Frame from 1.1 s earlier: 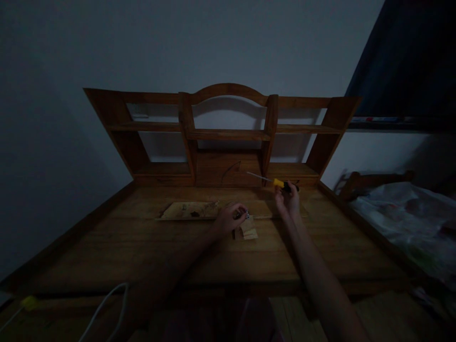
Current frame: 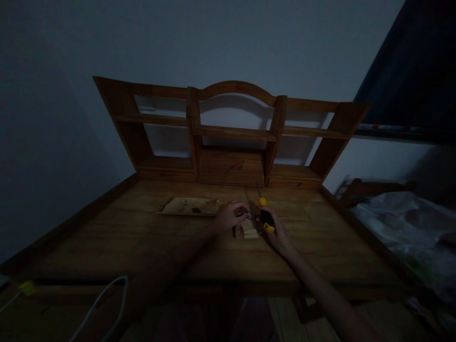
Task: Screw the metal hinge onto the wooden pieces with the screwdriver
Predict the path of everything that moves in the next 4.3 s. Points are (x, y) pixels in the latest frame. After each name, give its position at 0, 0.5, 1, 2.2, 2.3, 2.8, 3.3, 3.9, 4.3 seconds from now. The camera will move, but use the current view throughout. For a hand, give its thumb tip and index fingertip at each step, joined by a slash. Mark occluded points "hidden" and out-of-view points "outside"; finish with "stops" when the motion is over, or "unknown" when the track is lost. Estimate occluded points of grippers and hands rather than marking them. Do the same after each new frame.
yellow and black screwdriver: (264, 210) (263, 210) (263, 211) (267, 175) (267, 176) (260, 180) stops
right hand: (263, 224)/(259, 209) (262, 223)/(260, 210) (260, 222)/(259, 210) (263, 175)/(272, 168) (262, 175)/(271, 169) (257, 179)/(263, 171) unknown

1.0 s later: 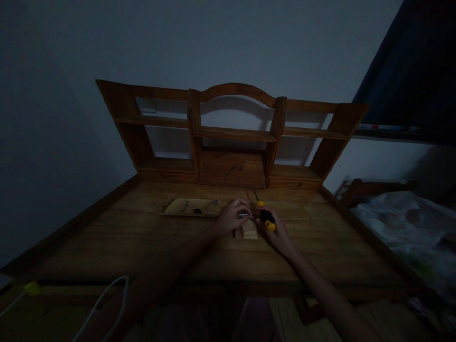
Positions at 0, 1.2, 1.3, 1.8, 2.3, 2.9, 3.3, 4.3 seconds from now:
yellow and black screwdriver: (264, 211) (268, 175) (268, 177) (261, 181) stops
right hand: (261, 222)/(260, 210) (263, 175)/(272, 168) (263, 176)/(271, 169) (258, 180)/(264, 172) unknown

